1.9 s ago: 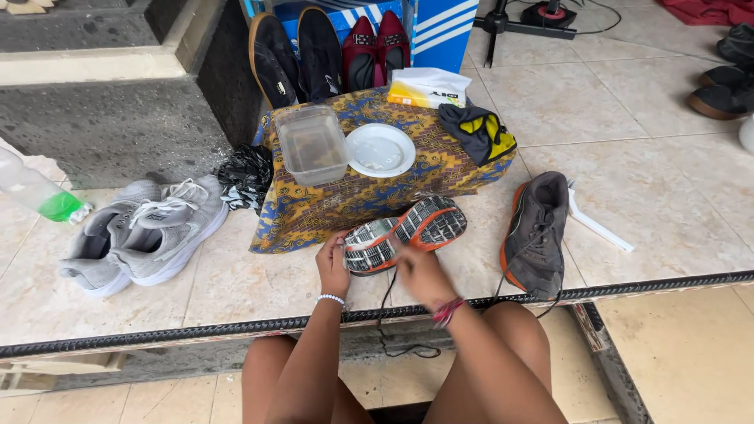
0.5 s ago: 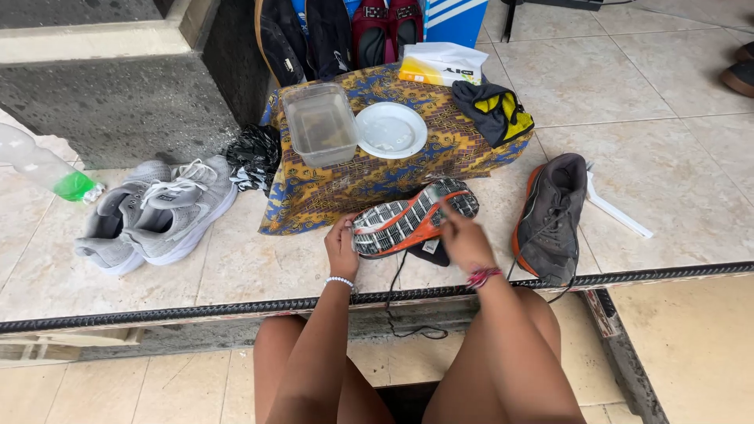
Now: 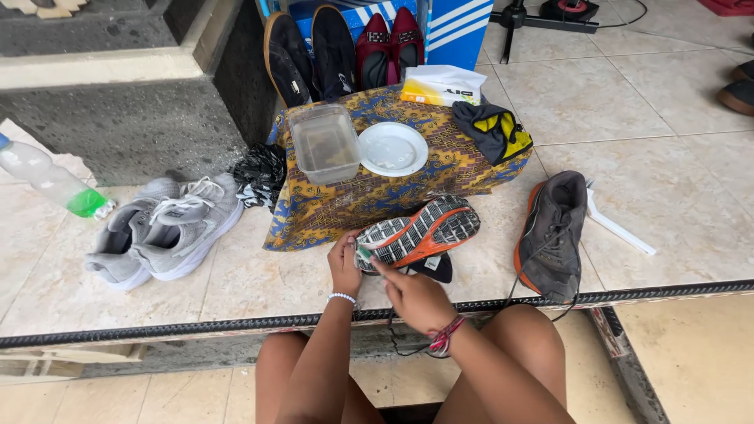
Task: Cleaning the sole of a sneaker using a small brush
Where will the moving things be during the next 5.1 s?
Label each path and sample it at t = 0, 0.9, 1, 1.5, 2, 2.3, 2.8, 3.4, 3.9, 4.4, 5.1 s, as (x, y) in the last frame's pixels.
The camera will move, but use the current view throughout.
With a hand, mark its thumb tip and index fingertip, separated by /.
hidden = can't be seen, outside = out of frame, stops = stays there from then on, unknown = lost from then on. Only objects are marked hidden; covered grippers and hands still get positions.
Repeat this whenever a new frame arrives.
green toothbrush: (371, 259) (456, 211) (458, 210) (431, 222) (374, 249) (451, 219) (387, 241) (367, 262) (432, 222) (452, 215) (466, 211)
left hand: (350, 241)/(363, 232) (349, 241)/(363, 233) (349, 241)/(363, 233) (348, 241)/(361, 234) (349, 241)/(362, 234) (349, 241)/(361, 233) (349, 240)/(362, 234) (350, 239)/(361, 233) (348, 241)/(361, 235) (351, 242)/(364, 235) (395, 267)/(392, 235)
right hand: (391, 284)/(370, 259) (455, 234)/(449, 208) (457, 239)/(449, 211) (439, 250)/(425, 223) (393, 274)/(378, 250) (457, 242)/(447, 220) (401, 270)/(389, 243) (384, 291)/(366, 261) (436, 255)/(421, 236) (455, 238)/(442, 214) (463, 230)/(461, 202)

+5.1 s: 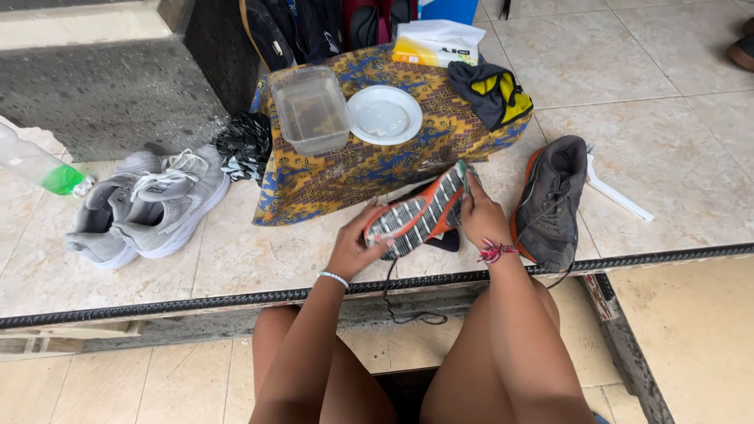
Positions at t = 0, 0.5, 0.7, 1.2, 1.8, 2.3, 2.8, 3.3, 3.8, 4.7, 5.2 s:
dark gray sneaker with orange sole: (417, 213) (417, 194) (417, 186) (414, 187) (404, 190) (407, 193) stops
green toothbrush: (465, 178) (428, 183) (392, 208) (385, 207) (394, 202) (452, 166) (448, 169) (388, 203) (361, 235) (465, 168) (386, 205)
left hand: (392, 238)/(387, 205) (387, 226)/(387, 194) (383, 235)/(374, 194) (360, 192)/(363, 183) (352, 205)/(347, 191) (360, 210)/(353, 205) (357, 210)/(356, 209) (352, 205)/(359, 209) (350, 205)/(356, 207) stops
right hand: (463, 198)/(461, 168) (437, 214)/(428, 174) (410, 235)/(393, 204) (400, 235)/(386, 210) (409, 233)/(392, 206) (456, 191)/(443, 166) (455, 192)/(447, 169) (404, 229)/(388, 206) (382, 257)/(360, 238) (471, 190)/(468, 170) (401, 232)/(387, 217)

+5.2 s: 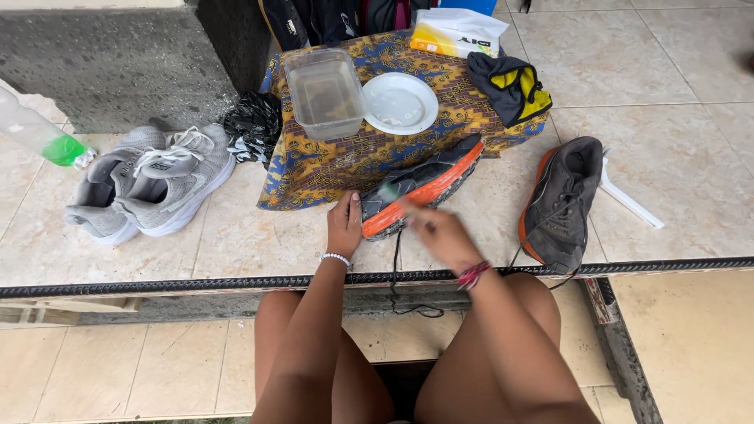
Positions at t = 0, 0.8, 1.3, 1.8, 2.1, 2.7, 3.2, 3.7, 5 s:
green toothbrush: (397, 199) (453, 159) (423, 174) (405, 187) (460, 172) (395, 193) (389, 196) (454, 171) (390, 191)
left hand: (353, 197)/(362, 203) (371, 201)/(374, 208) (380, 178)/(378, 186) (385, 168)/(374, 165) (381, 175)/(374, 176) (371, 174)/(370, 177) (377, 179)/(376, 178) stops
right hand: (411, 227)/(397, 211) (455, 189)/(448, 162) (434, 207)/(420, 181) (416, 228)/(405, 188) (464, 206)/(458, 170) (413, 226)/(396, 191) (403, 233)/(389, 194) (458, 205)/(455, 172) (407, 224)/(393, 189)

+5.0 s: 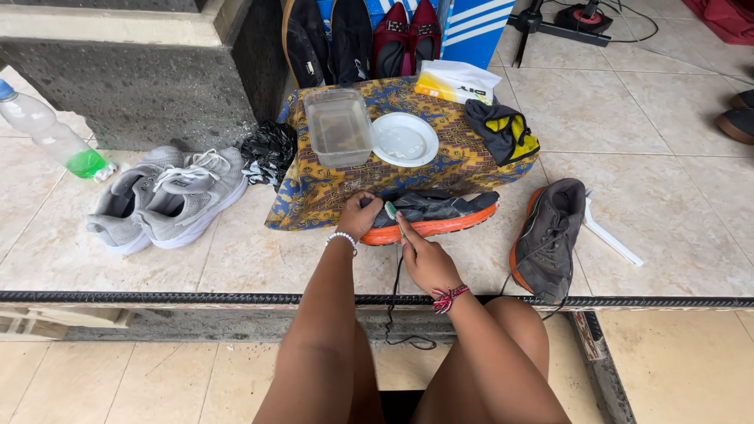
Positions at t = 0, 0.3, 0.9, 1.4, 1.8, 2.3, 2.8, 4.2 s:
green toothbrush: (395, 216) (395, 215) (390, 220) (385, 221) (458, 197) (451, 197) (426, 202) (455, 208)
left hand: (382, 203)/(380, 202) (382, 201)/(378, 200) (380, 202)/(376, 201) (380, 202)/(377, 200) (380, 202)/(376, 201) (380, 202)/(377, 202) (381, 205)/(380, 201) (430, 219)/(417, 233)
right hand: (409, 247)/(397, 214) (412, 243)/(401, 217) (402, 254)/(388, 217) (400, 254)/(385, 223) (453, 233)/(455, 198) (449, 225)/(449, 195) (433, 236)/(427, 203) (453, 238)/(452, 211)

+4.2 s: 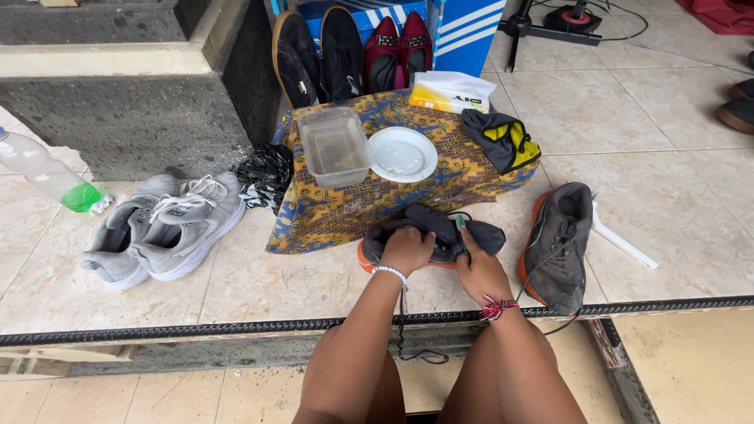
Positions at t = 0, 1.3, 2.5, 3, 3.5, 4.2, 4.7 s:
dark gray sneaker with orange sole: (434, 239) (433, 236) (433, 234) (428, 231) (417, 235) (402, 239) (406, 232)
green toothbrush: (462, 227) (454, 228) (425, 243) (472, 228) (420, 229) (350, 153) (420, 215)
left hand: (436, 238)/(423, 252) (430, 216)/(432, 229) (413, 213)/(405, 221) (416, 224)/(406, 223) (406, 213)/(401, 221) (406, 210)/(397, 218) (396, 197)/(390, 215)
right hand: (462, 259)/(458, 230) (460, 253)/(453, 227) (436, 258)/(423, 238) (486, 249)/(482, 235) (442, 251)/(425, 231) (366, 152)/(369, 160) (439, 242)/(427, 215)

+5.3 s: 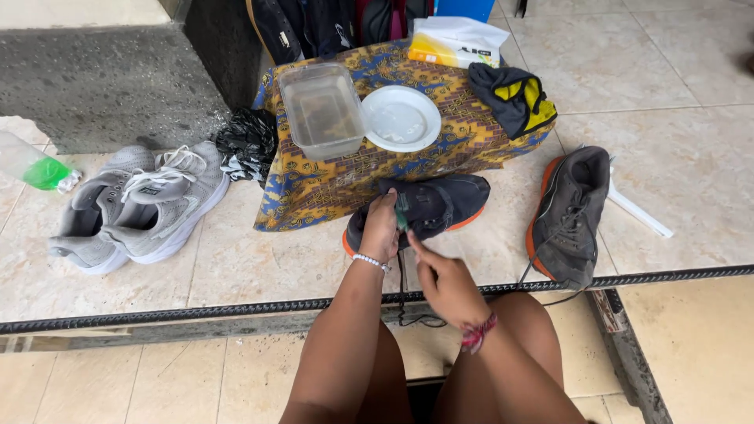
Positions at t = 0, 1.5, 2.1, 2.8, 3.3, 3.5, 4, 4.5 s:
green toothbrush: (403, 221) (412, 204) (431, 197) (420, 226) (425, 221) (449, 209) (452, 207) (461, 203)
left hand: (395, 186)/(386, 195) (396, 189)/(402, 201) (407, 192)/(397, 200) (404, 178)/(388, 194) (430, 180)/(400, 193) (414, 199)/(399, 201) (412, 198)/(396, 203) (421, 200)/(403, 202)
right hand: (424, 265)/(407, 236) (427, 241)/(412, 207) (439, 225)/(430, 195) (441, 259)/(423, 228) (437, 256)/(423, 220) (458, 239)/(446, 210) (459, 234)/(450, 208) (463, 233)/(457, 203)

